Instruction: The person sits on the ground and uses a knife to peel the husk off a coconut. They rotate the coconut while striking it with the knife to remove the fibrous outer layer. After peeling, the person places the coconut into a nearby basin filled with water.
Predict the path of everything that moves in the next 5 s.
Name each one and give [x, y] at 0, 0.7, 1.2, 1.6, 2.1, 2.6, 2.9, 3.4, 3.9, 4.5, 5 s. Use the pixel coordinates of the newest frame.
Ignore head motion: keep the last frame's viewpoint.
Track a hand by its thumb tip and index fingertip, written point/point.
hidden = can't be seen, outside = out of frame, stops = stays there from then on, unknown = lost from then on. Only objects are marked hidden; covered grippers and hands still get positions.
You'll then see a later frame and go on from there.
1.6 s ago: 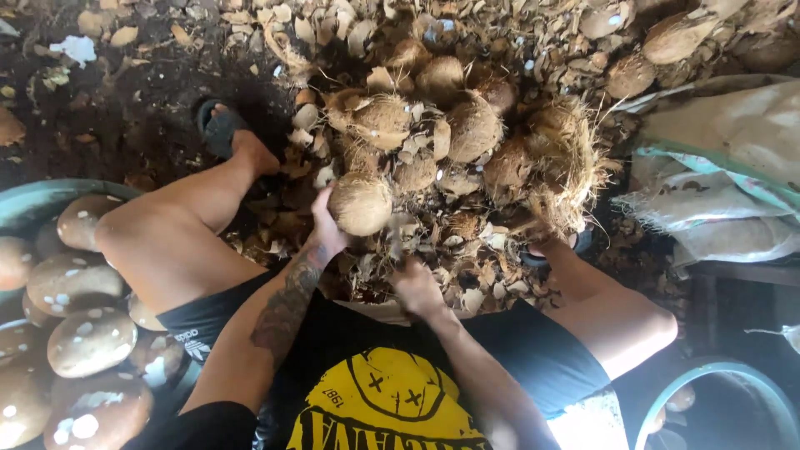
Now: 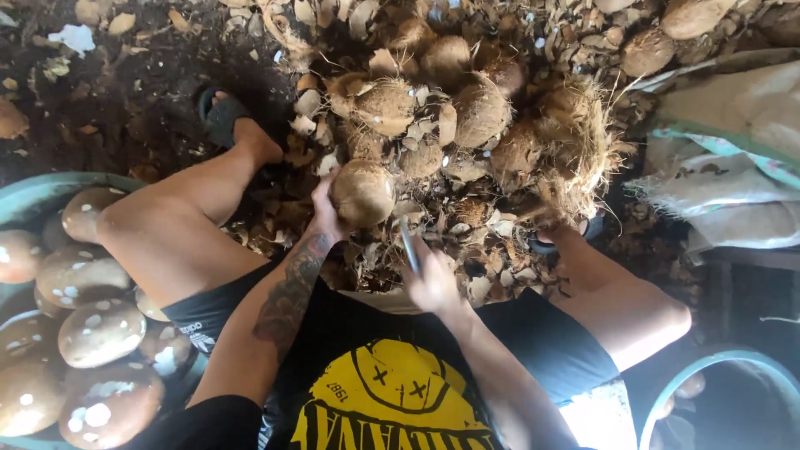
curved machete knife: [409, 246] [412, 242] [413, 244] [492, 246] [488, 221] [413, 233] [463, 283] [454, 235] [454, 215] [412, 220] [438, 214]
left hand: [337, 167]/[363, 167] [322, 165]/[337, 153] [332, 158]/[355, 153] [336, 162]/[362, 165] [335, 160]/[362, 159] [338, 167]/[364, 166] [338, 162]/[363, 161] [334, 157]/[368, 159] [338, 155]/[361, 157] [355, 163]/[368, 170] [339, 160]/[368, 157]
right hand: [399, 272]/[402, 257] [399, 272]/[394, 271] [402, 273]/[403, 275] [418, 274]/[424, 270] [428, 273]/[435, 274] [413, 292]/[403, 291] [408, 306]/[414, 296] [423, 275]/[420, 276] [429, 265]/[425, 267] [407, 280]/[409, 280] [416, 273]/[422, 262]

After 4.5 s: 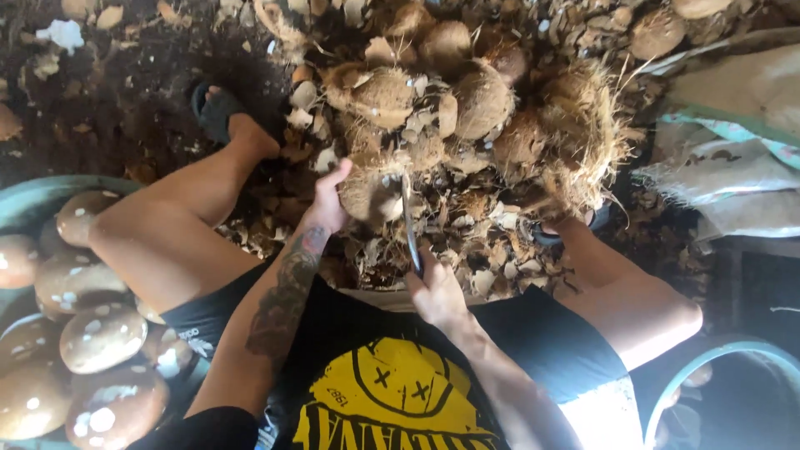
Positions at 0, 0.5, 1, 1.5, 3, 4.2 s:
round tan coconut: [372, 190] [364, 184] [346, 185] [356, 185] [368, 190] [358, 185]
curved machete knife: [409, 220] [435, 215] [433, 229] [409, 236] [457, 224] [418, 233]
left hand: [350, 162]/[364, 168] [333, 160]/[363, 155] [317, 143]/[350, 138] [330, 156]/[356, 154] [340, 158]/[370, 155] [324, 156]/[349, 151]
right hand: [406, 282]/[407, 282] [414, 277]/[419, 265] [426, 270]/[422, 275] [393, 268]/[402, 256] [438, 256]/[429, 248] [406, 263]/[401, 261]

